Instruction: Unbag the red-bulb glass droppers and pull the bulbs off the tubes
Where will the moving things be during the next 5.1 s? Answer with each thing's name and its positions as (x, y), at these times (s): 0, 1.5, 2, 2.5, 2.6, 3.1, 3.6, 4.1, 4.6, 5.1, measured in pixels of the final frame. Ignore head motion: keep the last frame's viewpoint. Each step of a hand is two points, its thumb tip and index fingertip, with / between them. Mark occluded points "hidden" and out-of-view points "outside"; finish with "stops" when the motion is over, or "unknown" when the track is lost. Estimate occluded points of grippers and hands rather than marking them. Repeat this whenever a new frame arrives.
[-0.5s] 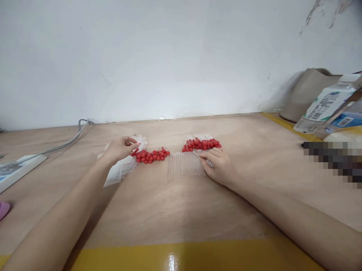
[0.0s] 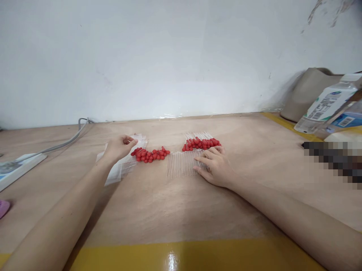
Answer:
red rubber bulb: hidden (192, 141) (175, 162) (183, 174) (184, 173) (186, 174) (188, 175) (188, 177) (186, 178) (173, 167)
clear glass dropper tube: hidden hidden (183, 149) (194, 172) (195, 171) (192, 175) (192, 174) (192, 176) (193, 177) (212, 157)
left hand: (138, 141)/(133, 143) (197, 137)/(191, 142) (174, 169)/(171, 170) (180, 179)/(179, 173) (184, 183)/(183, 168) (189, 178)/(192, 173) (188, 177)/(190, 174) (188, 178)/(189, 177) (187, 178)/(187, 178) (172, 169)/(174, 166)
right hand: (195, 167)/(195, 160) (201, 178)/(208, 173) (203, 165)/(205, 152) (198, 173)/(195, 166) (198, 172)/(195, 168) (194, 176)/(192, 171) (194, 176)/(190, 173) (194, 179)/(195, 178) (197, 179)/(196, 178) (215, 158)/(212, 154)

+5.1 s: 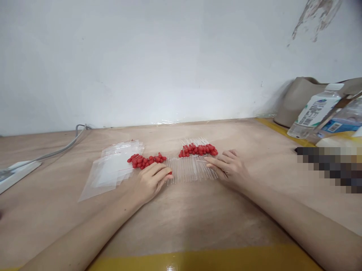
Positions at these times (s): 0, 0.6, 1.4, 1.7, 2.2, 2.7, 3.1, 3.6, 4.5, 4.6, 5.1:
red rubber bulb: (170, 174) (165, 167) (133, 149) (137, 151) (133, 160) hidden hidden hidden hidden hidden hidden
clear glass dropper tube: (208, 163) (217, 158) (207, 160) (204, 163) hidden hidden hidden hidden hidden hidden hidden
red rubber bulb: hidden hidden hidden hidden hidden hidden hidden (181, 147) (179, 176) (180, 176) (182, 181)
left hand: (168, 176)/(170, 172) (162, 168)/(170, 158) (134, 151)/(135, 148) (136, 151)/(138, 149) (143, 157)/(143, 155) (150, 155)/(153, 153) (188, 152)/(181, 152) (185, 148)/(181, 151) (172, 179)/(175, 177) (173, 179)/(177, 174) (183, 185)/(187, 179)
right hand: (211, 164)/(208, 160) (220, 160)/(216, 158) (211, 163)/(207, 163) (206, 168)/(204, 165) (202, 177)/(200, 164) (208, 165)/(202, 164) (210, 163)/(204, 164) (210, 162)/(205, 164) (196, 179)/(192, 172) (196, 178)/(192, 174) (192, 181)/(189, 177)

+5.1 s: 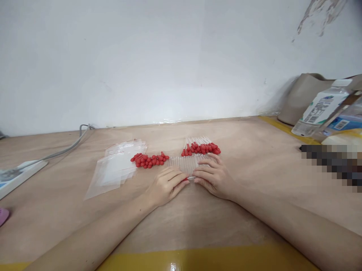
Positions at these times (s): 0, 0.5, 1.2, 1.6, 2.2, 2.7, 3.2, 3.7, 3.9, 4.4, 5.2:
left hand: (186, 183)/(191, 177) (188, 183)/(191, 177) (188, 184)/(193, 176) (188, 183)/(191, 179) (188, 184)/(190, 182) (186, 184)/(189, 184) (187, 184)/(188, 183) (188, 185)/(190, 180) (188, 183)/(188, 180) (184, 183)/(186, 182) (183, 186)/(183, 185)

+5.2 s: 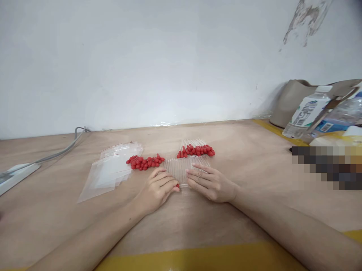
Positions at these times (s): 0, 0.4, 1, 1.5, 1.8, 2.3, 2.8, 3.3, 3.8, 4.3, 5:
red rubber bulb: (177, 185) (171, 179) (128, 147) (134, 153) (131, 159) hidden hidden hidden hidden hidden hidden
clear glass dropper tube: (185, 185) (199, 168) (195, 160) (187, 163) (184, 167) hidden hidden hidden hidden hidden hidden
red rubber bulb: hidden hidden hidden hidden hidden hidden hidden (182, 149) (177, 174) (181, 177) (183, 183)
clear glass dropper tube: hidden hidden hidden hidden hidden hidden hidden hidden (187, 167) (188, 176) (186, 182)
left hand: (178, 187)/(179, 186) (170, 181)/(172, 178) (126, 152)/(129, 144) (133, 153)/(131, 152) (132, 154)/(131, 155) (140, 158)/(139, 158) (183, 152)/(178, 153) (184, 146)/(179, 150) (172, 180)/(171, 179) (179, 183)/(182, 173) (183, 185)/(184, 180)
right hand: (195, 185)/(189, 182) (200, 168)/(196, 163) (195, 161)/(191, 158) (189, 168)/(183, 164) (185, 173)/(183, 165) (183, 180)/(182, 166) (197, 176)/(192, 170) (200, 170)/(196, 167) (194, 178)/(189, 164) (192, 176)/(191, 176) (190, 183)/(188, 182)

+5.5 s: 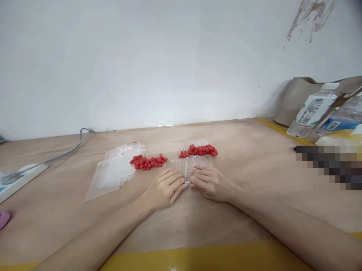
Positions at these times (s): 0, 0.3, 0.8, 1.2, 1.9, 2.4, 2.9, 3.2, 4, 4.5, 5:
left hand: (184, 186)/(186, 184) (183, 186)/(185, 185) (185, 186)/(184, 184) (186, 184)/(188, 180) (185, 185)/(185, 185) (184, 185)/(179, 189) (185, 185)/(182, 184) (186, 184)/(189, 181) (184, 186)/(185, 187) (185, 182)/(184, 182) (186, 184)/(187, 181)

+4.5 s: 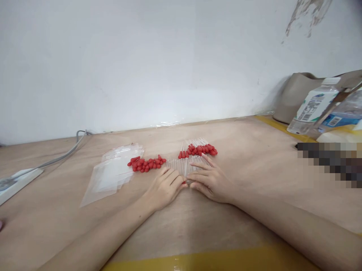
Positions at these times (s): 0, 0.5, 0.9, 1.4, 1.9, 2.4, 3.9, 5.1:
red rubber bulb: (185, 182) (187, 183) (185, 186) (183, 187) (174, 182) (123, 135) hidden hidden
clear glass dropper tube: (189, 182) (190, 182) (188, 186) (188, 187) (198, 174) (195, 159) hidden hidden
glass dropper with red bulb: hidden hidden hidden hidden hidden hidden (178, 153) (184, 182)
left hand: (185, 184)/(183, 184) (186, 186)/(186, 183) (184, 187)/(183, 187) (182, 188)/(182, 191) (175, 182)/(173, 187) (125, 139)/(129, 137) (181, 157)/(178, 158) (171, 187)/(170, 189)
right hand: (192, 184)/(188, 181) (193, 185)/(189, 185) (191, 189)/(191, 188) (195, 188)/(191, 184) (206, 177)/(200, 173) (198, 159)/(195, 161) (203, 175)/(203, 174) (196, 180)/(191, 171)

